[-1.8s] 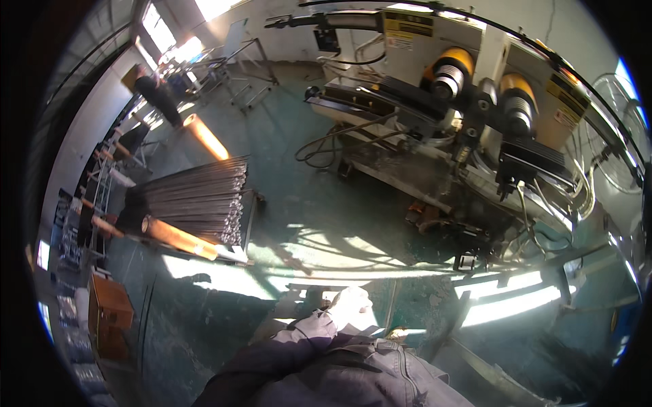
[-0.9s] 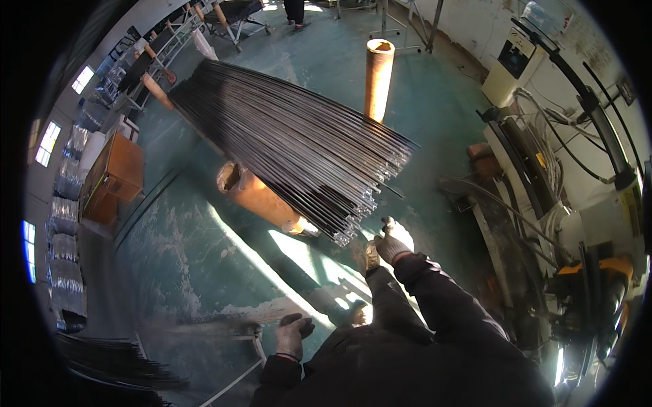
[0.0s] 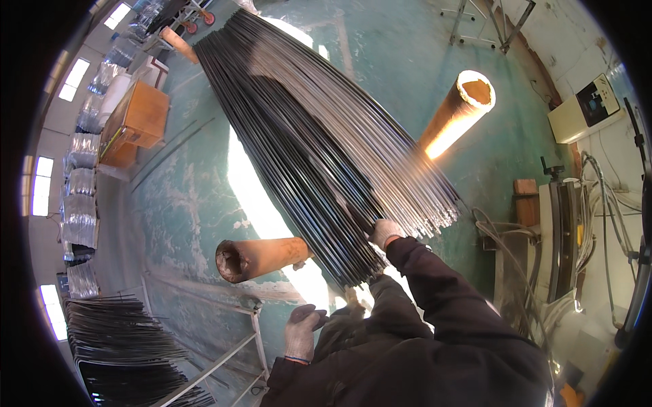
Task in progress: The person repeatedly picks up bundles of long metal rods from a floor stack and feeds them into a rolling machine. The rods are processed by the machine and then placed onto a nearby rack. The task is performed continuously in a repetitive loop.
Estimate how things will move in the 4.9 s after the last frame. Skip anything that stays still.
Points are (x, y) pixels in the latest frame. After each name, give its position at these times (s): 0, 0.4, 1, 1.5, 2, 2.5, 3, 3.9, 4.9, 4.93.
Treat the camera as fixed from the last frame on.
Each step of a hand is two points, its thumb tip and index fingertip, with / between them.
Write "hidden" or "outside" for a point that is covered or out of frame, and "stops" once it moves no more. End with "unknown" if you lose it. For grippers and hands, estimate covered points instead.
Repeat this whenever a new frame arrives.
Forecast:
bundle of dark metal rods: (297, 153) (301, 156) (332, 271) (459, 395) outside outside outside outside (557, 398) (556, 399)
left hand: (314, 316)/(313, 308) (320, 306)/(320, 297) (348, 263)/(354, 266) (486, 334)/(489, 335) (581, 371)/(585, 364) (592, 316)/(588, 318) (594, 308)/(591, 312) (582, 327)/(578, 330) (600, 180)/(600, 180) (600, 180)/(599, 180)
right hand: (370, 236)/(376, 231) (360, 236)/(373, 236) (421, 401)/(425, 402) outside outside outside outside outside (446, 384)/(438, 386) (447, 386)/(440, 387)

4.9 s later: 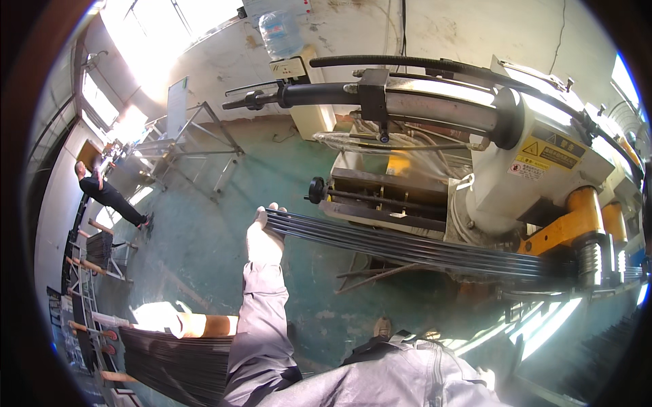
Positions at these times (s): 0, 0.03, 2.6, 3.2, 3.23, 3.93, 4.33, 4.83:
bundle of dark metal rods: (545, 268) (545, 269) (588, 272) (598, 283) stops
left hand: (264, 211)/(268, 207) (265, 211)/(269, 207) (427, 230)/(439, 220) (577, 75)/(554, 60) (591, 78)/(573, 65) unknown
right hand: (479, 365)/(478, 371) (480, 366)/(478, 372) (600, 269)/(590, 262) (603, 258)/(601, 249) (604, 258)/(602, 248) (599, 254)/(597, 247) stops

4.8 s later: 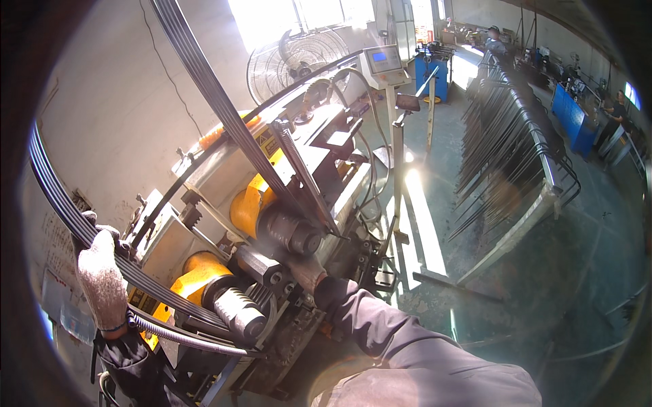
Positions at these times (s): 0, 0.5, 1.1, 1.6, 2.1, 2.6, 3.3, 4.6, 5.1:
bundle of dark metal rods: (288, 286) (278, 285) (278, 292) (272, 288) (276, 289) (470, 286) (534, 145) hidden hidden
left hand: (103, 230)/(103, 226) (105, 246)/(111, 243) (126, 277)/(121, 256) (119, 288)/(115, 275) (113, 279)/(114, 268) outside (426, 326)/(423, 323) outside outside
right hand: (276, 254)/(276, 241) (278, 258)/(277, 250) (293, 270)/(284, 263) (294, 270)/(282, 264) (282, 266)/(279, 263) (453, 267)/(453, 266) (545, 147)/(542, 137) outside outside

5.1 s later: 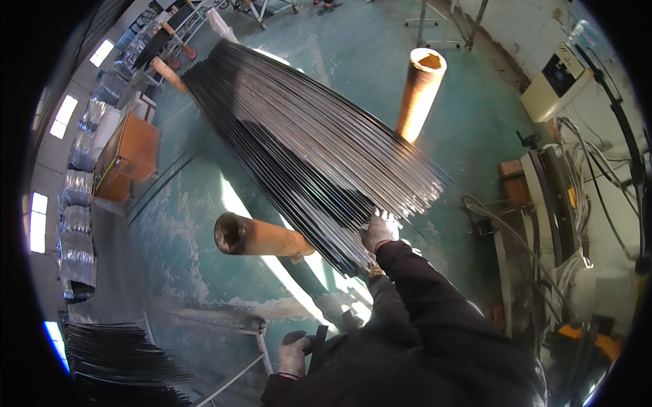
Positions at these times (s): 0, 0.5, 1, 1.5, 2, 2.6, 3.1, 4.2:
bundle of dark metal rods: hidden hidden (284, 153) (301, 188) (341, 262) (533, 369) (573, 373) (566, 384)
left hand: (305, 340)/(305, 333) (321, 304)/(319, 299) (321, 289)/(319, 283) (327, 251)/(334, 254) (366, 269)/(368, 272) (568, 354)/(572, 345) (608, 240)/(605, 243) (598, 242)/(596, 246)
right hand: (362, 229)/(378, 210) (363, 226)/(369, 215) (354, 225)/(364, 219) (393, 293)/(408, 292) (445, 401)/(447, 404) (508, 406)/(515, 400) (551, 406)/(556, 406) (565, 395)/(566, 390)

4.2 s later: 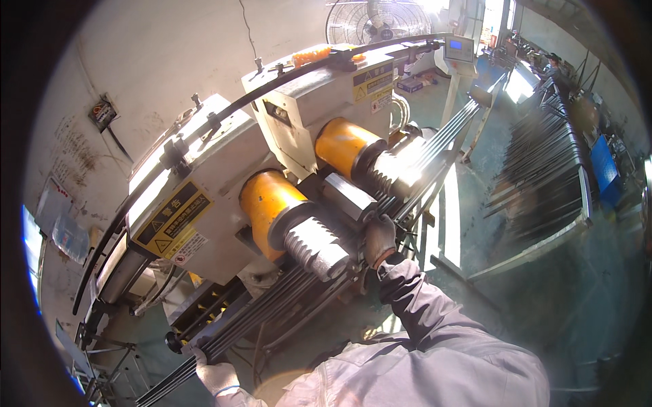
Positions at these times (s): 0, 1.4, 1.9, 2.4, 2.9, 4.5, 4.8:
bundle of dark metal rods: (354, 239) (290, 286) (326, 264) (378, 261) (364, 249) (308, 233) (325, 234)
left hand: (192, 348)/(197, 339) (147, 396)/(148, 392) (146, 402)/(145, 392) (199, 404)/(199, 391) (260, 365)/(258, 362) unknown
right hand: (372, 208)/(365, 216) (399, 324)/(402, 332) (403, 340)/(408, 341) (391, 295)/(395, 291) (397, 301)/(401, 304) (350, 193)/(350, 182) (356, 189)/(351, 181)

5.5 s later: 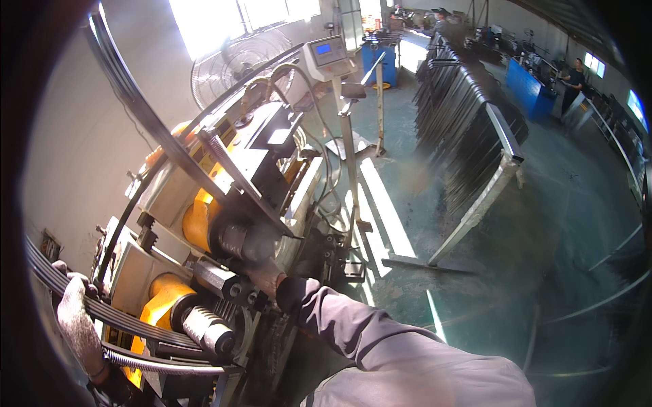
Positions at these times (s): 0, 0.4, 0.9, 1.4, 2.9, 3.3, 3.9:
bundle of dark metal rods: (244, 303) (251, 299) (259, 300) (256, 300) (252, 317) (418, 284) (476, 140)
left hand: (71, 278)/(70, 269) (79, 289)/(85, 284) (84, 287)/(86, 280) (90, 309)/(84, 291) (87, 338)/(74, 314) outside (407, 322)/(404, 318)
right hand: (233, 266)/(231, 257) (238, 265)/(233, 260) (237, 266)/(235, 258) (250, 275)/(244, 271) (247, 277)/(243, 274) (425, 247)/(422, 250) (508, 134)/(507, 128)

